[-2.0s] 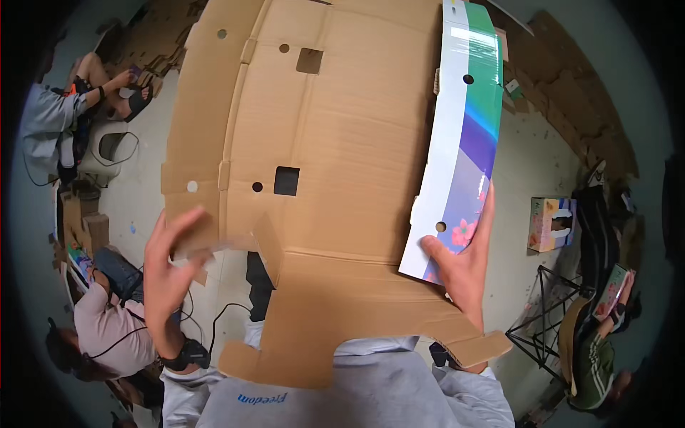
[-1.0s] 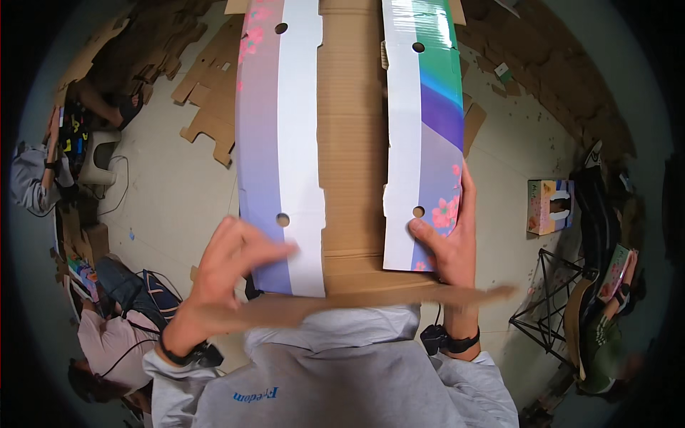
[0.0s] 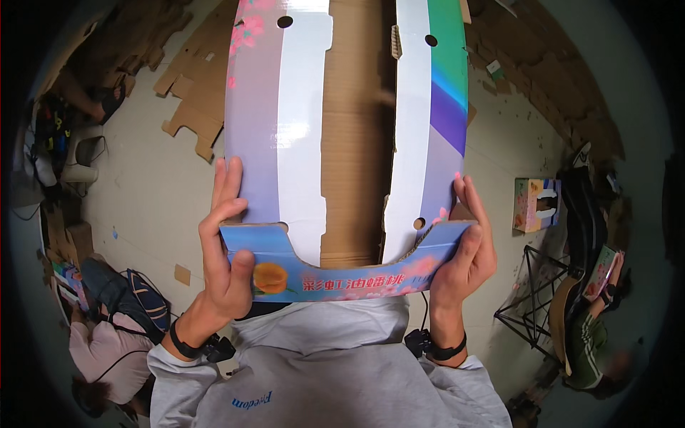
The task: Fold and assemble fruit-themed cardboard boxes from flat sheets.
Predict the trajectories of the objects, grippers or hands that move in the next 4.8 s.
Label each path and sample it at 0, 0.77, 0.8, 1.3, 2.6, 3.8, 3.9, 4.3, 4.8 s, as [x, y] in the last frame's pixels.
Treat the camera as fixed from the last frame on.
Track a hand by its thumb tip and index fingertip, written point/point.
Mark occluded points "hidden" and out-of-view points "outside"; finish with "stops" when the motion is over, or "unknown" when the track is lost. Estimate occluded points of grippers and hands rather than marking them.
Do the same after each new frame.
peach-print cardboard box: [351, 144] [337, 180] [338, 184] [354, 192] [351, 203] [347, 226] [348, 226] [345, 224] [342, 215]
left hand: [248, 252]/[246, 197] [228, 267]/[215, 211] [226, 278]/[214, 222] [353, 50]/[322, 5] [250, 27]/[273, 19] [247, 93]/[279, 77] [243, 91]/[276, 68] [240, 80]/[268, 50] [239, 72]/[257, 43]
right hand: [479, 219]/[462, 182] [447, 235]/[454, 199] [446, 243]/[453, 208] [380, 57]/[412, 29] [465, 60]/[446, 53] [466, 104]/[457, 115] [469, 104]/[458, 112] [469, 104]/[459, 113] [476, 94]/[468, 100]

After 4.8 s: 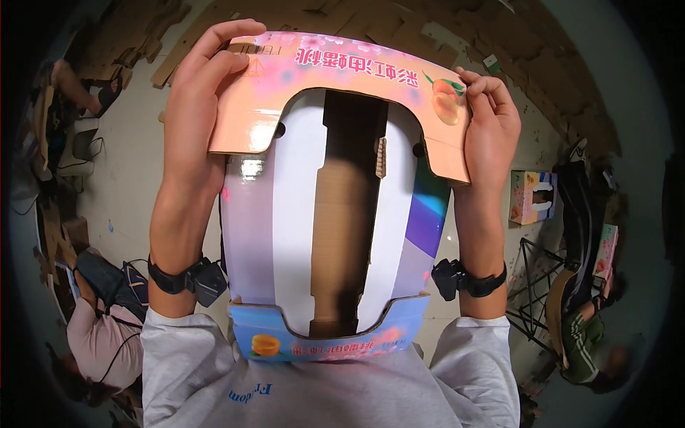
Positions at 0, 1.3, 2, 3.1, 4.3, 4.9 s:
peach-print cardboard box: [340, 198] [315, 205] [312, 243] [319, 234] [436, 286] [503, 243]
left hand: [242, 57]/[260, 30] [226, 71]/[250, 42] [195, 114]/[226, 126] [209, 132]/[201, 133] unknown
right hand: [473, 83]/[465, 89] [469, 88]/[476, 101] [463, 116]/[461, 130] [442, 124]/[437, 116] [447, 308]/[435, 299] [479, 226]/[478, 224]

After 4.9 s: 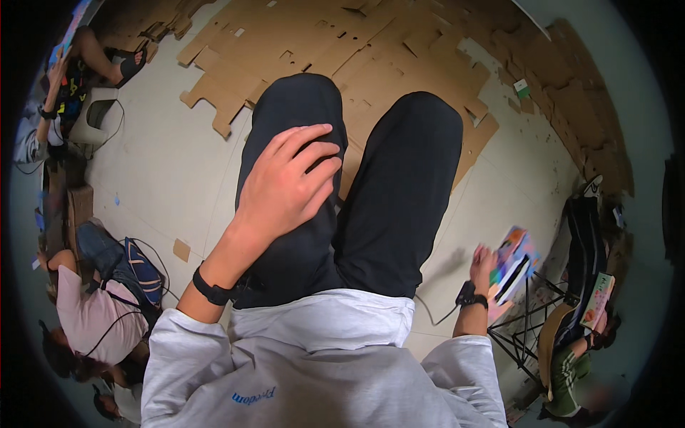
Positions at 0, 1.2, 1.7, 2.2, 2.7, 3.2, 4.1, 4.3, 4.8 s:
peach-print cardboard box: [511, 271] [542, 240] stops
peach-print cardboard box: [401, 77] [454, 75] [535, 13] [446, 23] [353, 168] [368, 149] [364, 165] [357, 168] [363, 172]
left hand: [324, 177]/[334, 165] [380, 212]/[389, 207] [375, 189]/[377, 165] [251, 121]/[158, 115] [210, 197]/[198, 181] [285, 259]/[308, 237] [276, 284]/[298, 216] [267, 312]/[286, 232] [271, 274]/[280, 210]
right hand: [489, 249]/[489, 247] [565, 142]/[560, 122] unknown

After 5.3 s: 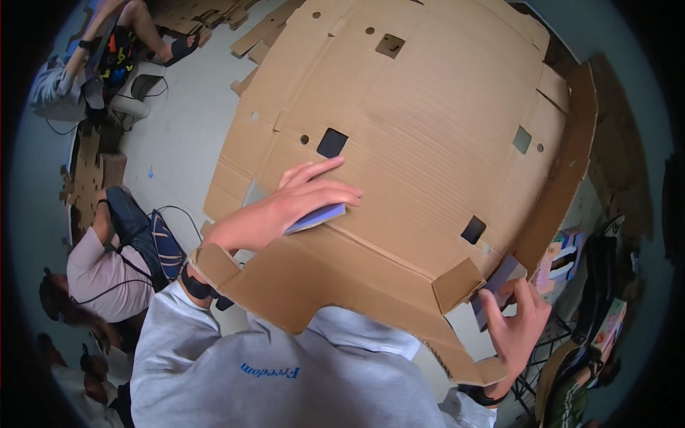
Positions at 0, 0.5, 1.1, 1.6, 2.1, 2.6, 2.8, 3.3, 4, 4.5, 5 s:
peach-print cardboard box: [407, 171] [395, 159] [382, 157] [396, 163] [444, 167] [446, 159] [447, 162] [448, 159] [443, 182] [436, 204] [428, 218]
left hand: [329, 243]/[352, 201] [329, 237]/[358, 184] [203, 222]/[212, 164] [245, 220]/[272, 201] [347, 260]/[352, 255] [346, 246]/[320, 165] [342, 245]/[289, 144] [334, 216]/[323, 152] [322, 254]/[321, 193] [444, 107]/[449, 66] [434, 110]/[429, 95]
right hand: [483, 297]/[506, 299] [431, 269]/[431, 239] [474, 237]/[520, 213] [470, 245]/[515, 207] [468, 242]/[517, 206] [528, 245]/[518, 225] [533, 263]/[517, 241] [525, 267]/[505, 245] [498, 286]/[505, 255] [503, 136]/[521, 100] [500, 167]/[519, 150]

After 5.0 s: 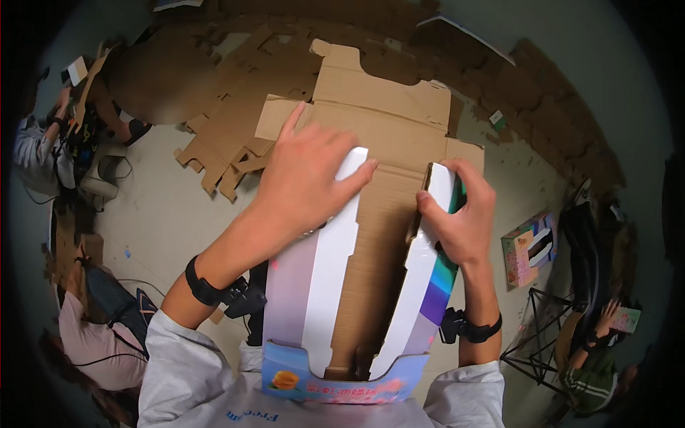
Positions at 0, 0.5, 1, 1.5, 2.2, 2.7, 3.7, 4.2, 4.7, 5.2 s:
peach-print cardboard box: [369, 257] [378, 246] [385, 252] [387, 266] [373, 269] [343, 267] [449, 314] [481, 265] [540, 208] [540, 208]
left hand: [353, 163]/[347, 150] [298, 102]/[313, 104] [259, 75]/[301, 76] [307, 146]/[336, 129] [315, 135]/[334, 133] [298, 168]/[297, 123] [346, 224]/[338, 219] [330, 226]/[323, 223] [316, 233]/[309, 231] [329, 233]/[321, 233]
right hand: [425, 194]/[442, 172] [471, 157]/[457, 149] [530, 133]/[491, 148] [481, 169]/[477, 174] [478, 165]/[470, 174] [472, 228]/[460, 210] [453, 326]/[444, 324] [481, 277]/[477, 270] [447, 242]/[444, 241] [448, 225]/[442, 224]

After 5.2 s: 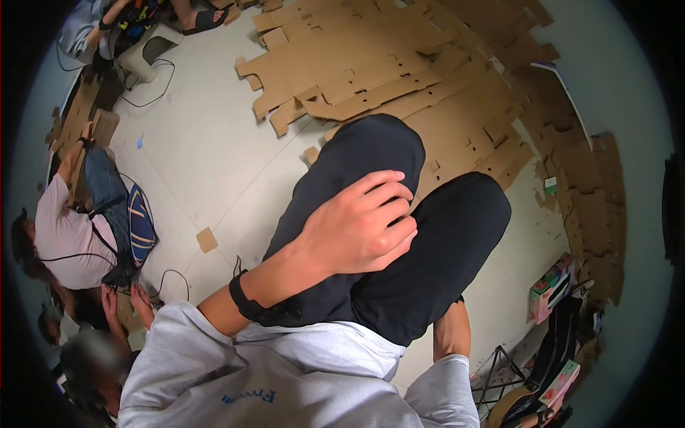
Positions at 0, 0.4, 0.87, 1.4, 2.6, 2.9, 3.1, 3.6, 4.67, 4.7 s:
peach-print cardboard box: [455, 134] [470, 117] [504, 109] [512, 154] [439, 191] [444, 185] [446, 192] [422, 187] [406, 205] [405, 205]
left hand: [406, 231]/[400, 227] [389, 232]/[385, 228] [402, 213]/[405, 206] [363, 254]/[379, 225] [314, 257]/[329, 214] [313, 258]/[329, 237] [331, 278]/[348, 255] [325, 262]/[329, 246] [316, 243]/[344, 207] [304, 230]/[331, 193]
right hand: [470, 258]/[464, 253] [545, 159]/[535, 148] [654, 148]/[646, 123] [627, 297]/[624, 285] [468, 345]/[471, 331] [492, 362]/[486, 346] [489, 330]/[487, 321] [501, 326]/[517, 308] [447, 296]/[519, 261] [453, 291]/[532, 262]

